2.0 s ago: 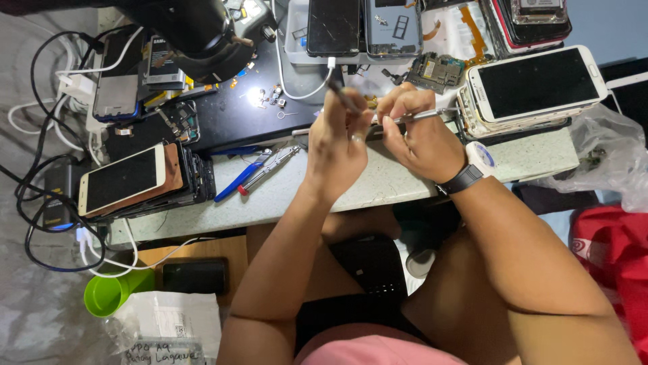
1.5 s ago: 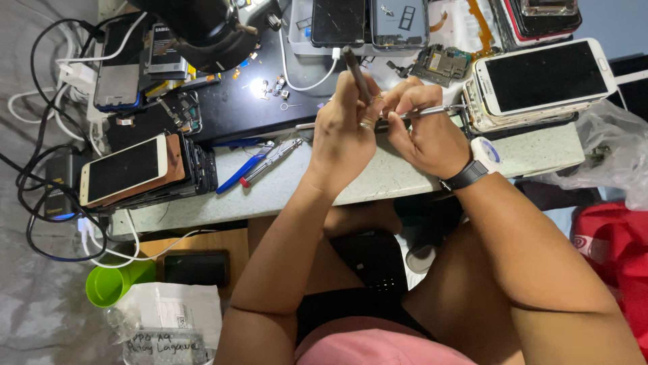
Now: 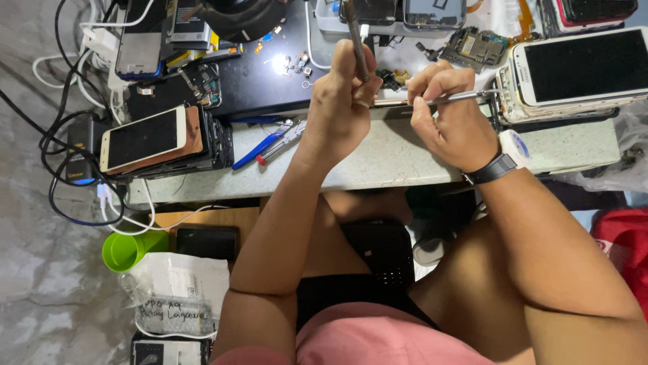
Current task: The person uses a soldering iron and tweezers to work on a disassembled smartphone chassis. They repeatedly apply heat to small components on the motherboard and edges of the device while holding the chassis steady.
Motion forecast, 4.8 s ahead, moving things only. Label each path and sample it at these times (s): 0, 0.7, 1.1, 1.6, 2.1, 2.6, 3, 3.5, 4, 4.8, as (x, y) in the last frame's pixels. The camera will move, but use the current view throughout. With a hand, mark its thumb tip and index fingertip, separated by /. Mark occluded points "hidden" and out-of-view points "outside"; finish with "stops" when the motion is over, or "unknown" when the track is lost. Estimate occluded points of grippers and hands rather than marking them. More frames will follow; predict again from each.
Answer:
dark metal tweezers: (357, 43) (382, 68) (386, 41) (375, 67) (387, 72) (396, 48) (387, 56) (379, 65) (411, 72) (420, 59)
silver metal pry tool: (453, 97) (451, 98) (462, 89) (462, 95) (462, 93) (465, 97) (468, 98) (474, 95) (468, 105) (475, 101)
left hand: (373, 78)/(364, 66) (401, 89)/(389, 76) (403, 75)/(393, 60) (402, 86)/(389, 75) (411, 88)/(399, 79) (411, 80)/(401, 67) (407, 82)/(396, 70) (406, 85)/(392, 74) (424, 90)/(416, 78) (434, 82)/(427, 76)
right hand: (418, 102)/(433, 89) (414, 103)/(429, 91) (419, 96)/(434, 85) (419, 98)/(436, 88) (425, 92)/(443, 82) (426, 97)/(443, 88) (425, 104)/(443, 94) (432, 98)/(452, 87) (432, 105)/(441, 96) (439, 103)/(444, 97)

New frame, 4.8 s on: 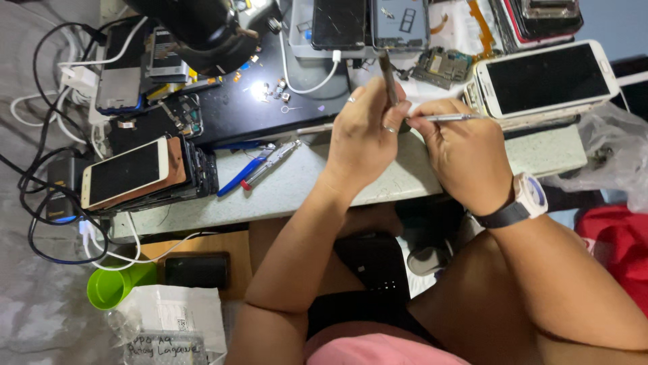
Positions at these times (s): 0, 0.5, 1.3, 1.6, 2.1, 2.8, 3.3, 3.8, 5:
dark metal tweezers: (389, 81) (393, 73) (386, 95) (396, 97) (392, 66) (395, 94) (393, 65) (392, 55) (391, 85)
silver metal pry tool: (446, 118) (448, 119) (467, 105) (469, 105) (457, 113) (461, 112) (462, 110) (469, 105) (470, 108)
left hand: (404, 102)/(397, 97) (407, 102)/(401, 93) (406, 108)/(399, 101) (412, 111)/(404, 105) (409, 98)/(398, 90) (412, 108)/(405, 102) (412, 95)/(399, 87) (408, 95)/(398, 83) (411, 102)/(399, 94)
right hand: (412, 122)/(416, 116) (416, 123)/(419, 120) (426, 112)/(431, 118) (427, 113)/(433, 119) (423, 119)/(432, 125) (424, 115)/(430, 118) (427, 114)/(431, 123) (433, 108)/(428, 116) (434, 108)/(432, 114)

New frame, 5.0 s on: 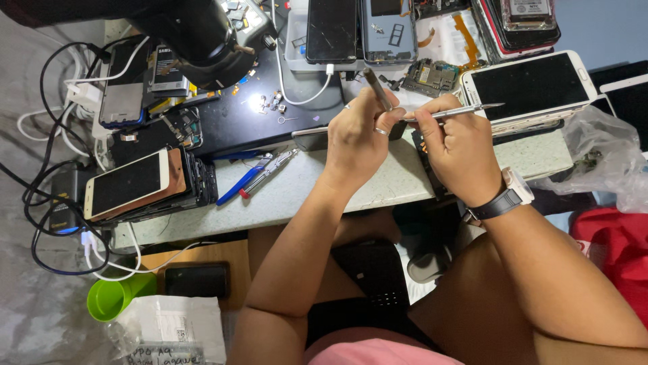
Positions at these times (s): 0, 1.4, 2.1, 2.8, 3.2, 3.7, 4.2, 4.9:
dark metal tweezers: (380, 92) (383, 64) (377, 89) (384, 80) (393, 71) (389, 61) (389, 79) (382, 71)
silver metal pry tool: (455, 112) (458, 110) (466, 108) (468, 110) (468, 110) (466, 107) stops
left hand: (400, 108)/(388, 101) (400, 97)/(388, 88) (403, 106)/(390, 99) (404, 102)/(394, 93) (407, 100)/(397, 92) (406, 95)/(393, 89) (405, 98)/(394, 90) (399, 93)/(390, 84)
right hand: (421, 112)/(420, 118) (421, 111)/(415, 124) (430, 105)/(429, 113) (429, 107)/(429, 113) (427, 108)/(430, 113) (428, 107)/(427, 114) (431, 99)/(430, 105) (431, 98)/(430, 105)

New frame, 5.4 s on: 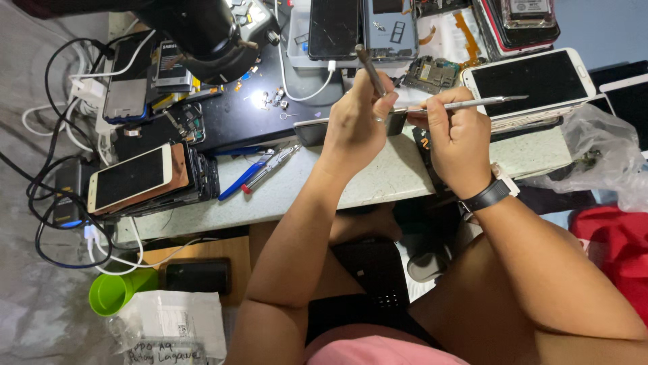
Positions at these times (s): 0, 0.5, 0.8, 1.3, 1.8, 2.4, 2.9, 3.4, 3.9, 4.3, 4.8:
dark metal tweezers: (373, 74) (387, 59) (383, 49) (382, 55) (381, 71) (369, 79) (377, 69) (373, 58) (373, 58) (374, 60) (380, 62)
silver metal pry tool: (468, 103) (465, 108) (465, 109) (465, 107) (471, 103) (393, 118) (399, 110) (475, 67) (460, 97) (437, 111) (425, 94)
right hand: (430, 99)/(433, 104) (429, 103)/(430, 106) (429, 103)/(430, 105) (428, 102)/(426, 107) (438, 98)/(433, 104) (401, 122)/(394, 106) (394, 115)/(397, 110) (453, 78)/(437, 81) (422, 107)/(422, 101) (404, 115)/(410, 113) (394, 109)/(400, 105)

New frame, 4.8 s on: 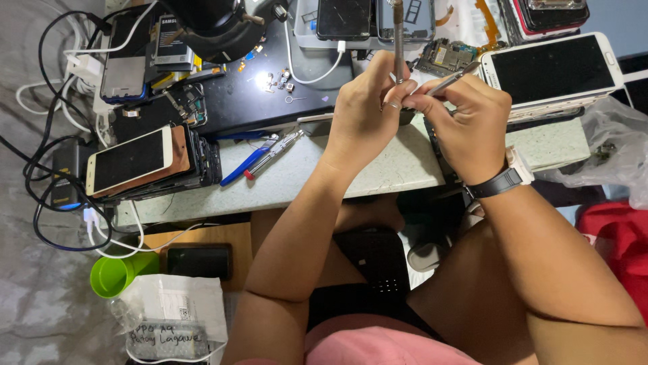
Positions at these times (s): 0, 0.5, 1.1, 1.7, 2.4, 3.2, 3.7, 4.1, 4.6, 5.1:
gold smartphone chassis: (356, 121) (357, 115) (361, 117) (362, 116) (381, 119) (381, 118) (363, 115) stops
dark metal tweezers: (399, 46) (378, 47) (360, 45) (362, 44) (358, 105) (345, 113) (269, 102) (275, 81) (275, 76) (270, 105)
silver metal pry tool: (446, 82) (435, 88) (430, 92) (426, 103) (425, 120) (429, 119) (427, 111) (427, 103) (441, 85) (465, 79)
left hand: (408, 83)/(399, 76) (399, 81)/(391, 71) (375, 83)/(365, 77) (380, 78)/(365, 71) (382, 118)/(371, 109) (371, 119)/(362, 117) (312, 112)/(298, 107) (313, 95)/(303, 96) (311, 87)/(299, 85) (311, 105)/(300, 102)
right hand: (411, 97)/(418, 93) (404, 102)/(413, 96) (403, 105)/(413, 104) (403, 112)/(416, 111) (407, 123)/(411, 116) (408, 121)/(411, 118) (407, 113)/(413, 115) (407, 104)/(421, 110) (418, 96)/(419, 98) (440, 83)/(434, 92)

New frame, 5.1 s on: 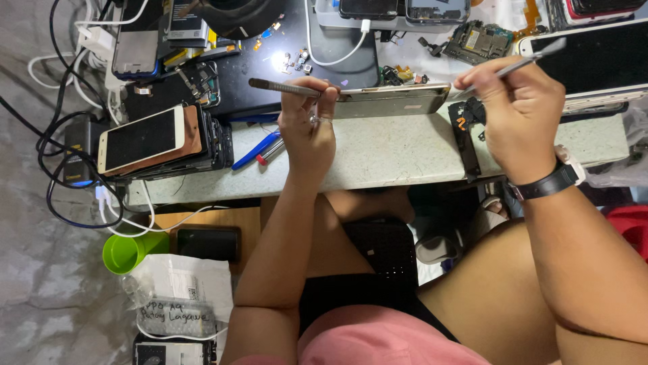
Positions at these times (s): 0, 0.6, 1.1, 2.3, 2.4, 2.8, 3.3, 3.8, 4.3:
gold smartphone chassis: (387, 101) (395, 94) (393, 96) (393, 95) (393, 95) (393, 95) (389, 101) (385, 124) (383, 128)
dark metal tweezers: (292, 89) (294, 97) (292, 83) (302, 110) (301, 116) (296, 115) (292, 118) (303, 108) (309, 119)
silver metal pry tool: (508, 69) (418, 138) (414, 143) (415, 144) (413, 142) (410, 131) (408, 137) (398, 171) (396, 176)
left hand: (335, 91)/(324, 87) (334, 97)/(325, 91) (338, 90)/(328, 83) (345, 101)/(333, 97) (344, 102)/(334, 97) (340, 100)/(330, 94) (339, 110)/(327, 104) (343, 127)/(332, 110) (340, 130)/(331, 121)
right hand: (480, 72)/(471, 82) (421, 117)/(406, 98) (431, 117)/(408, 102) (431, 122)/(410, 104) (432, 121)/(409, 102) (426, 109)/(409, 92) (403, 110)/(405, 95) (404, 153)/(395, 140) (408, 161)/(392, 149)

